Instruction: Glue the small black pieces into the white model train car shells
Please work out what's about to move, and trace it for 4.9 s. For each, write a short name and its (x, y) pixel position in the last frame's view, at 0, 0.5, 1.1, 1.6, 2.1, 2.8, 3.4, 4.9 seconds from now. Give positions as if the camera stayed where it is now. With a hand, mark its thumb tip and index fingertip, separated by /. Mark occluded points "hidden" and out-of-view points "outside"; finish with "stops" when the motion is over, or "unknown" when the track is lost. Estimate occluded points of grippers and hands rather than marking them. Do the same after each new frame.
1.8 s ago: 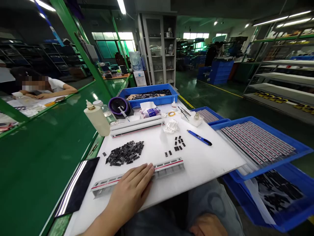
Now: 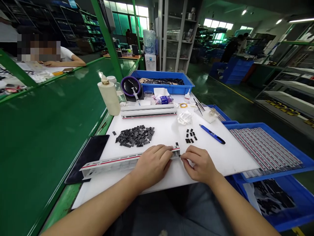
white model train car shell with red stripe: (130, 163) (125, 162) (121, 159) (123, 158) (122, 160) (123, 159) (124, 157) (118, 160)
small translucent white glue bottle: (175, 127) (175, 127) (175, 125) (188, 114) (191, 118) (191, 117) (177, 123) (176, 124)
small black rectangular piece: (180, 156) (172, 152) (169, 148) (166, 145) (167, 146) (166, 143) (166, 141) (166, 144)
left hand: (169, 159)/(171, 157) (161, 157)/(169, 153) (158, 153)/(165, 148) (159, 151)/(165, 147) (162, 151)/(166, 148) (162, 148)/(166, 145) (163, 146)/(166, 144) (160, 150)/(165, 147)
right hand: (185, 159)/(181, 160) (194, 143)/(191, 141) (175, 129)/(174, 123) (188, 117)/(184, 111) (195, 115)/(190, 116) (191, 113)/(185, 115) (176, 127)/(176, 121) (174, 126)/(174, 122)

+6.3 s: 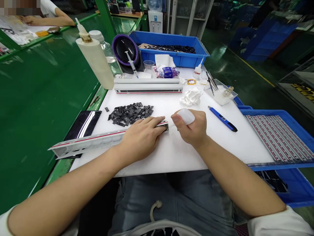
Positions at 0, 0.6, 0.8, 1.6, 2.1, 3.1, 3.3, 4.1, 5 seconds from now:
small translucent white glue bottle: (184, 117) (183, 118) (183, 118) (185, 116) (185, 116) (176, 106) (175, 109) stops
thin dark applicator stick: hidden hidden hidden hidden hidden hidden hidden (229, 80) (261, 78)
right hand: (173, 115)/(176, 125) (172, 116)/(176, 126) (172, 116)/(176, 126) (174, 115)/(178, 126) (173, 116)/(177, 125) (176, 110)/(176, 104) (176, 114)/(173, 105) (237, 80)/(235, 82) (282, 72)/(272, 76)

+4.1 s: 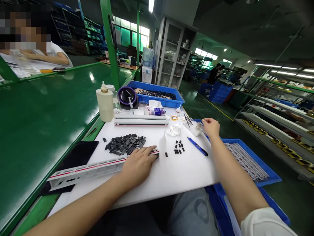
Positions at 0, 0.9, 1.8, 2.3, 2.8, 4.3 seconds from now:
white model train car shell with red stripe: (105, 169) (105, 171) (108, 169) (107, 168) (104, 169) (116, 164)
thin dark applicator stick: (198, 120) (213, 121) (169, 153) (169, 152) hidden hidden
left hand: (151, 160)/(156, 159) (152, 160)/(156, 158) (154, 161)/(158, 157) (154, 160)/(157, 157) (151, 159)/(157, 158) (153, 155)/(156, 153)
right hand: (203, 121)/(202, 121) (221, 119)/(218, 120) (173, 149)/(173, 151) (174, 151)/(174, 151) (211, 114)/(211, 115) (199, 154)/(197, 154)

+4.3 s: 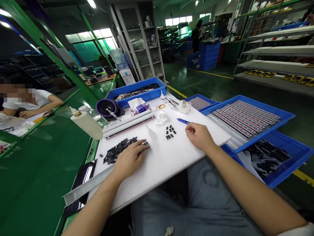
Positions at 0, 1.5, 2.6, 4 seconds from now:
white model train car shell with red stripe: (109, 174) (163, 153) (160, 151) (163, 149)
small translucent white glue bottle: (152, 134) (152, 134) (147, 132) (130, 155)
small black rectangular piece: hidden (190, 145) hidden (179, 141)
left hand: (143, 152)/(148, 148) (129, 172)/(130, 156) (130, 169)/(133, 168) (137, 165)/(135, 166)
right hand: (187, 132)/(185, 133) (137, 173)/(131, 178) (148, 135)/(148, 134) (121, 158)/(127, 161)

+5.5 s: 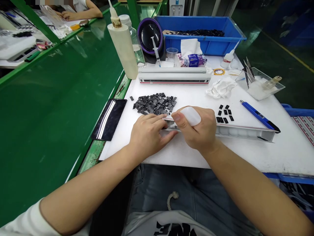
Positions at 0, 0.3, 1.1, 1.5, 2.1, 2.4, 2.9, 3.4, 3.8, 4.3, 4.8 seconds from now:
white model train car shell with red stripe: (218, 130) (219, 130) (210, 128) (208, 128) (206, 128) (207, 128) (206, 128) (209, 128) (211, 129) (213, 131) (213, 131)
small translucent white glue bottle: (189, 117) (190, 117) (279, 74) (252, 59) (223, 89) (212, 95) stops
small black rectangular piece: (262, 138) (262, 138) (266, 140) (268, 141) (269, 141) (267, 142) (265, 140) (265, 142) (265, 142) (267, 144) (268, 144)
thin dark applicator stick: hidden hidden hidden hidden hidden hidden (265, 71) (232, 95) (186, 128) (173, 125) (173, 130)
right hand: (173, 114)/(177, 126) (173, 115)/(177, 125) (303, 57)/(259, 73) (244, 66)/(244, 54) (233, 99)/(224, 82) (291, 72)/(296, 64) (276, 72)/(275, 74) unknown

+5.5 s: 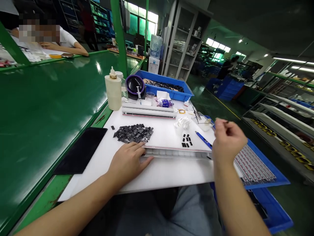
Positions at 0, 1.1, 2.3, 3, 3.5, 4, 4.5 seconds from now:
white model train car shell with red stripe: (178, 153) (178, 153) (175, 137) (142, 155) (139, 159) (140, 156) (131, 156)
small black rectangular piece: hidden hidden hidden (190, 139) (191, 144) (182, 152) (173, 146)
left hand: (150, 156)/(143, 155) (150, 156)/(143, 157) (165, 154)/(145, 110) (145, 157)/(156, 149) (173, 157)/(176, 149) (173, 155)/(177, 149) (164, 151)/(170, 149)
right hand: (216, 121)/(214, 127) (203, 148)/(202, 139) (201, 163)/(202, 154) (191, 141)/(188, 140) (192, 146)/(191, 146) (184, 155)/(182, 156) (195, 143)/(193, 142)

